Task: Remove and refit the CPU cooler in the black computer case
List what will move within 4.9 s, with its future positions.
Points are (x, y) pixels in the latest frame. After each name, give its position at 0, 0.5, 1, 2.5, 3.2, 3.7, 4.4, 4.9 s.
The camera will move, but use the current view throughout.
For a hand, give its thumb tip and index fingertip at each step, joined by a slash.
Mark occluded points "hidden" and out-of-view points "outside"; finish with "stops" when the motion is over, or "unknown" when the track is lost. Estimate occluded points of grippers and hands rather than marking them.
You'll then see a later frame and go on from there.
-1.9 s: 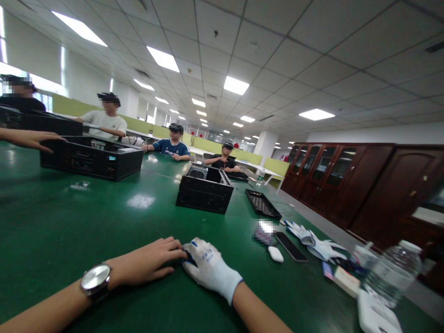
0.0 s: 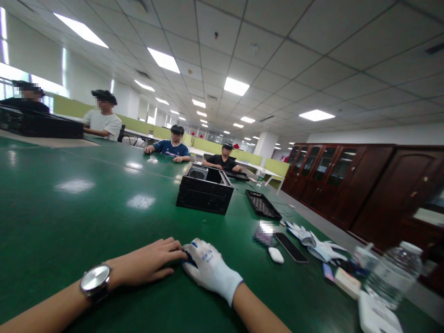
left hand: (171, 271)/(190, 261) (171, 271)/(190, 261) (171, 272)/(190, 261) (170, 271)/(191, 261) (169, 272)/(190, 262) (168, 273)/(190, 262) (189, 209)/(198, 203) (202, 186)/(201, 182)

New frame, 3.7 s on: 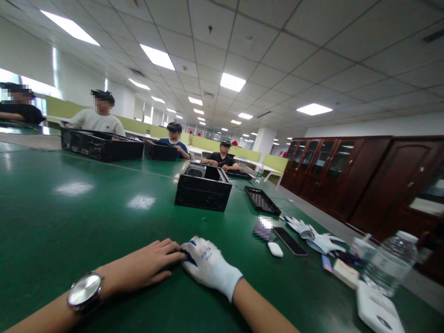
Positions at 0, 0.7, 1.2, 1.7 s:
left hand: (167, 272)/(189, 259) (186, 207)/(196, 201) (199, 184)/(198, 180) (200, 183)/(195, 182)
right hand: (181, 264)/(182, 249) (180, 263)/(182, 250) (175, 268)/(182, 250) (175, 271)/(181, 255)

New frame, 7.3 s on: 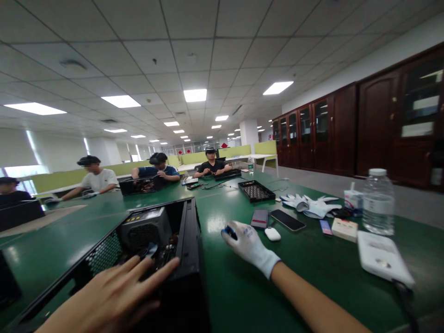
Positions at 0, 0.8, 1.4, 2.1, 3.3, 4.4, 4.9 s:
black open computer case: (135, 268) (168, 207) (163, 210) stops
left hand: (154, 279)/(174, 251) (166, 240)/(175, 230) (158, 262)/(169, 263) (159, 264)/(170, 264) (161, 268)/(171, 264) stops
right hand: (223, 234)/(223, 232) (209, 274)/(218, 268) (220, 256)/(222, 254) (235, 256)/(224, 250) (237, 253)/(226, 249) (240, 257)/(227, 251) (235, 257)/(226, 253)

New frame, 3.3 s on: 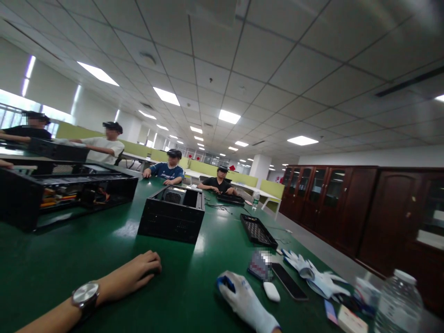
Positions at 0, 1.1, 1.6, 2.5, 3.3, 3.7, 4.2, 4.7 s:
right hand: (227, 296)/(217, 285) (227, 301)/(216, 288) (224, 300)/(216, 290) (221, 300)/(216, 291) (217, 302)/(215, 288) (218, 301)/(215, 285) (218, 304)/(215, 287) (218, 309)/(216, 287)

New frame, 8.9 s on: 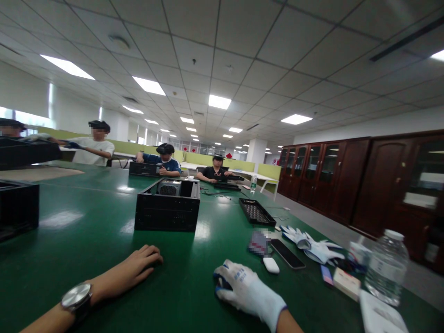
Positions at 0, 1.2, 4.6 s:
right hand: (218, 296)/(214, 274) (219, 293)/(214, 277) (197, 230)/(192, 225)

